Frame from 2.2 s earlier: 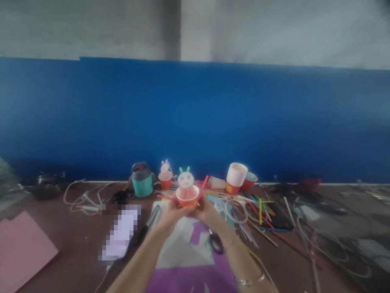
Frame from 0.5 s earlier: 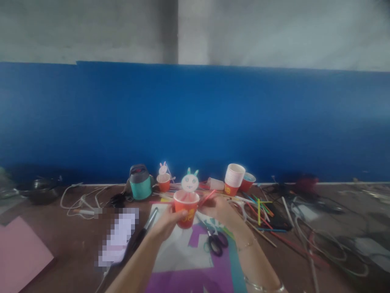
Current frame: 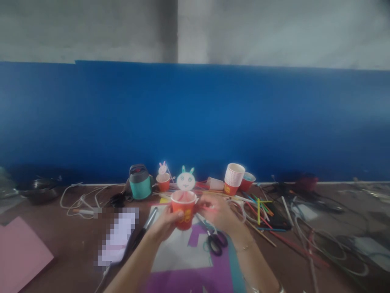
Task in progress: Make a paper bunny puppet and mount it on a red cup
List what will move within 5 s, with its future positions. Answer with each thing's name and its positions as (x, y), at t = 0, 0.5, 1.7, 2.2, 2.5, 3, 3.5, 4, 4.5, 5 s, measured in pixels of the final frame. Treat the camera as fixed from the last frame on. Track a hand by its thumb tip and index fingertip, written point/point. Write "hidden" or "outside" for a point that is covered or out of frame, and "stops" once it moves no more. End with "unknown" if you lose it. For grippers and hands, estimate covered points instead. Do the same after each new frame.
red cup with green-eared bunny puppet and straw arms: (184, 206) (181, 204) (190, 208) (194, 215) (186, 203) (187, 207) (186, 207) (192, 202) (195, 204) (196, 201)
left hand: (184, 213)/(191, 199) (185, 213)/(189, 200) (199, 223)/(196, 200) (200, 227)/(200, 210) (190, 205)/(190, 201) (191, 211)/(193, 203) (190, 212)/(193, 202) (186, 203)/(188, 197) (183, 200)/(183, 208) (182, 200)/(183, 197)
right hand: (195, 208)/(195, 212) (197, 207)/(193, 204) (197, 200)/(199, 207) (199, 195)/(202, 202) (206, 199)/(204, 191) (199, 194)/(200, 201) (196, 204)/(196, 210) (191, 208)/(187, 195) (197, 214)/(191, 196) (196, 210)/(191, 192)

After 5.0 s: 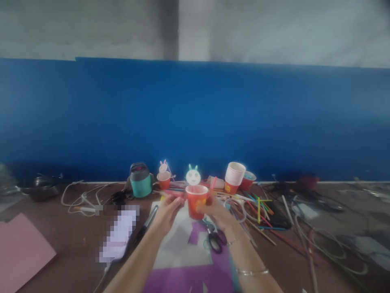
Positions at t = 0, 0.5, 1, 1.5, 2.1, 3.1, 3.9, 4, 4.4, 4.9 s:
red cup with green-eared bunny puppet and straw arms: (196, 199) (196, 199) (197, 208) (196, 198) (188, 200) (190, 208) (190, 220) (190, 221) (192, 212) (195, 209)
left hand: (182, 198)/(183, 196) (185, 198)/(183, 199) (186, 205)/(184, 212) (183, 195)/(185, 194) (186, 198)/(186, 192) (185, 205)/(188, 194) (186, 213)/(188, 199) (184, 214)/(187, 200) (186, 202)/(184, 195) (180, 192)/(180, 194)
right hand: (196, 208)/(191, 191) (196, 208)/(191, 191) (198, 221)/(190, 202) (193, 206)/(191, 189) (200, 192)/(200, 194) (196, 194)/(191, 192) (194, 199)/(194, 209) (194, 201)/(192, 208) (197, 196)/(194, 195) (203, 190)/(200, 189)

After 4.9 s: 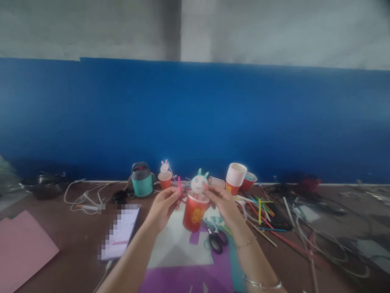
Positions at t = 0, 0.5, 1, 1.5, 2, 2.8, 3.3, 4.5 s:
red cup with green-eared bunny puppet and straw arms: (196, 208) (197, 214) (191, 185) (193, 185) (191, 186) (193, 187) (193, 186) (189, 196)
left hand: (181, 191)/(182, 194) (189, 202)/(188, 207) (177, 188)/(179, 194) (185, 192)/(185, 198) (182, 192)/(182, 197) (187, 193)/(186, 201) (186, 193)/(185, 199) (195, 205)/(174, 183)
right hand: (204, 190)/(201, 189) (201, 192)/(198, 190) (189, 200)/(186, 205) (190, 196)/(190, 207) (187, 200)/(184, 207) (187, 197)/(188, 213) (187, 199)/(189, 214) (203, 187)/(198, 186)

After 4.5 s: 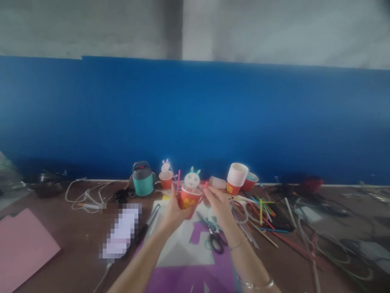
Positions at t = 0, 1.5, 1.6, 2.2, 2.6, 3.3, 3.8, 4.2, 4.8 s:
red cup with green-eared bunny puppet and straw arms: (191, 196) (189, 195) (194, 200) (196, 200) (195, 201) (193, 204) (192, 204) (188, 198) (186, 197)
left hand: (196, 204)/(175, 183) (196, 204)/(178, 178) (200, 211)/(185, 181) (202, 209)/(186, 183) (202, 212)/(192, 189) (200, 213)/(195, 193) (201, 213)/(193, 193) (198, 208)/(192, 193) (195, 205)/(191, 193)

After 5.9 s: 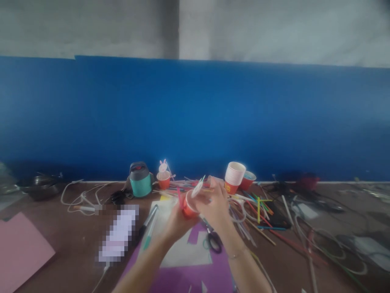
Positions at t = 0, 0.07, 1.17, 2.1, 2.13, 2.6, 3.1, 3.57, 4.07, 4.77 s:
red cup with green-eared bunny puppet and straw arms: (190, 204) (190, 204) (181, 195) (184, 196) (184, 196) (184, 202) (177, 210) (174, 213) (185, 214) (181, 221)
left hand: (200, 217)/(197, 194) (200, 216)/(198, 194) (191, 200)/(181, 190) (194, 202)/(182, 189) (193, 201)/(181, 188) (192, 205)/(181, 190) (185, 214)/(176, 205) (182, 216)/(174, 206) unknown
right hand: (192, 197)/(197, 193) (191, 197)/(196, 193) (209, 187)/(208, 183) (199, 191)/(195, 196) (200, 191)/(196, 196) (203, 201)/(202, 203) (205, 211)/(202, 210) (204, 210)/(203, 215) (184, 233)/(185, 213) (184, 241)/(184, 218)

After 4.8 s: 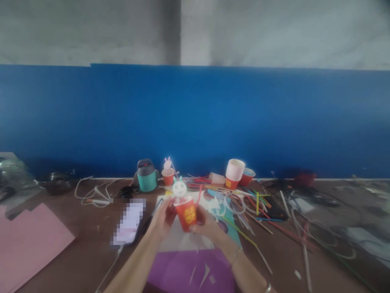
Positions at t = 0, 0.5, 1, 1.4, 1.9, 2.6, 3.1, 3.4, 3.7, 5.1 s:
red cup with green-eared bunny puppet and straw arms: (186, 211) (187, 208) (185, 208) (185, 209) (183, 207) (188, 207) (185, 198) (189, 202) (186, 207) (187, 211)
left hand: (173, 194)/(173, 202) (169, 195)/(175, 199) (164, 195)/(173, 205) (172, 197)/(179, 198) (174, 192)/(180, 194) (184, 186)/(187, 193) (170, 180)/(177, 181) (173, 182)/(179, 187) (189, 202)/(184, 193) (182, 201)/(182, 195)
right hand: (189, 228)/(188, 209) (187, 225)/(189, 208) (187, 224)/(189, 207) (186, 225)/(188, 207) (198, 207)/(198, 199) (187, 189)/(188, 198) (201, 187)/(200, 189) (185, 203)/(190, 197) (188, 206)/(185, 203) (189, 214)/(190, 201)

